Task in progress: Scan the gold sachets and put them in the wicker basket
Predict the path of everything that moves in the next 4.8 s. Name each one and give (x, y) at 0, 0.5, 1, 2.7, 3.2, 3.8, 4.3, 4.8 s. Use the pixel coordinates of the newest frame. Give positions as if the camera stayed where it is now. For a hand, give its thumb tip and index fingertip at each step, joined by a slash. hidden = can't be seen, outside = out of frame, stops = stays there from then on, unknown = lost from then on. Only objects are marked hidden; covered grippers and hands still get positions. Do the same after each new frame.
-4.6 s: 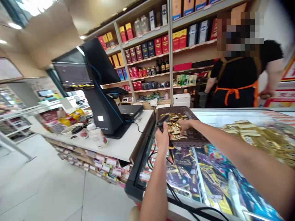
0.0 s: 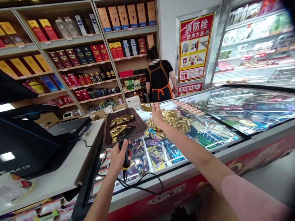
black barcode scanner: (124, 138) (134, 134) (146, 135) (100, 144) (101, 146) (140, 132) stops
gold sachet: (146, 107) (157, 115) (159, 122) hidden hidden hidden hidden hidden
gold sachet: hidden hidden hidden (121, 130) (125, 130) (156, 122) (165, 121) hidden
left hand: (128, 139)/(128, 147) (138, 137)/(137, 145) (151, 139)/(146, 147) (102, 145)/(105, 154) (104, 147)/(107, 154) (143, 134)/(141, 142) stops
right hand: (152, 105)/(150, 106) (158, 117)/(161, 116) (161, 117)/(161, 121) (122, 128)/(124, 126) (125, 127)/(129, 124) (160, 121)/(162, 120) (169, 120)/(171, 119) unknown

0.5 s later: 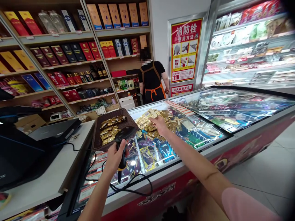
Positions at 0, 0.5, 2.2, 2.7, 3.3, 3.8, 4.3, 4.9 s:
black barcode scanner: (123, 138) (136, 138) (87, 150) (88, 151) (129, 135) (130, 135) (131, 134) (103, 146)
gold sachet: (148, 117) (150, 124) hidden hidden hidden hidden hidden hidden
gold sachet: hidden hidden (112, 133) (116, 133) (147, 124) (156, 123) hidden hidden
left hand: (126, 140)/(126, 149) (140, 142)/(135, 151) (88, 151)/(92, 159) (91, 152)/(94, 160) (132, 138)/(130, 146) (134, 138)/(132, 147) (133, 137)/(132, 146) (107, 143)/(109, 150)
right hand: (149, 119)/(152, 118) (152, 119)/(152, 123) (112, 131)/(114, 129) (116, 130)/(120, 126) (151, 123)/(153, 122) (160, 122)/(162, 121) unknown

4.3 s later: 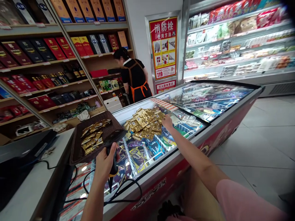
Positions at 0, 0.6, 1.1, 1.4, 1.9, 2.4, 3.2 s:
black barcode scanner: (113, 141) (81, 159) (60, 174) (69, 167) (83, 155) (116, 124) (96, 122)
gold sachet: hidden hidden (90, 145) (89, 145) (109, 127) (138, 119) (123, 112)
left hand: (116, 143)/(116, 152) (85, 156)/(90, 163) (61, 176)/(71, 181) unknown

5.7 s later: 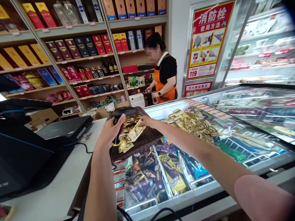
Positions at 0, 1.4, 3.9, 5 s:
black barcode scanner: (122, 115) (150, 117) (124, 117) (151, 117)
gold sachet: (136, 131) (181, 109) hidden hidden
gold sachet: hidden hidden (130, 131) (172, 109)
left hand: (126, 115)/(124, 123) (155, 120)/(150, 127) (129, 118)/(126, 125) (155, 121)/(151, 128)
right hand: (137, 121)/(138, 120) (186, 109)/(184, 106) (146, 138)/(135, 132) (175, 110)/(172, 105)

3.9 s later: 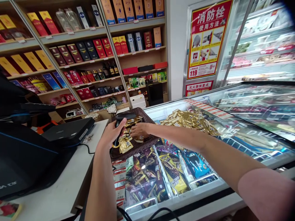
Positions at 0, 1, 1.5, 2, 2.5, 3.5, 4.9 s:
black barcode scanner: (123, 118) (150, 118) (150, 117) (139, 115) (121, 120) (113, 119) (147, 120)
gold sachet: (130, 132) (171, 110) (174, 108) (195, 101) hidden hidden hidden
gold sachet: hidden hidden hidden hidden hidden (136, 130) (169, 113)
left hand: (128, 119)/(125, 126) (153, 122)/(150, 128) (153, 120)/(149, 127) (144, 117)/(139, 126) (128, 124)/(122, 130) (119, 120)/(116, 127) (151, 124)/(146, 132)
right hand: (145, 139)/(135, 133) (174, 110)/(171, 106) (178, 107)/(176, 105) (197, 105)/(198, 103) (189, 108)/(187, 106) (139, 135)/(139, 125) (168, 107)/(167, 108)

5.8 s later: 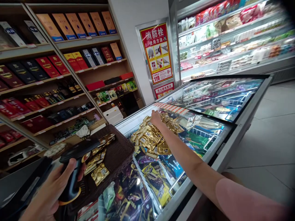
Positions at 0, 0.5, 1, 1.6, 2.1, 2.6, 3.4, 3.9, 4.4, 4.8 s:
black barcode scanner: (77, 155) (58, 176) (41, 183) (82, 152) (100, 151) (105, 151) (101, 149) (90, 152) (72, 163) (56, 174)
gold sachet: (100, 174) (100, 174) (97, 181) (119, 140) (139, 129) (140, 133) (138, 128) (160, 113) hidden hidden
left hand: (81, 161)/(82, 167) (63, 177)/(64, 186) (45, 182)/(55, 187) (87, 156)/(90, 160) (103, 158)/(101, 165) (108, 157)/(106, 165) (106, 155)/(104, 162) (94, 155)/(93, 167) (78, 163)/(79, 175) (64, 173)/(68, 181)
right hand: (149, 118)/(150, 115) (130, 134)/(130, 128) (105, 187)/(103, 164) (126, 127)/(127, 127) (135, 120)/(135, 119) (135, 124)/(134, 123) (140, 121)/(139, 119) (162, 114)/(164, 108) (157, 116)/(160, 113) (103, 165)/(106, 161)

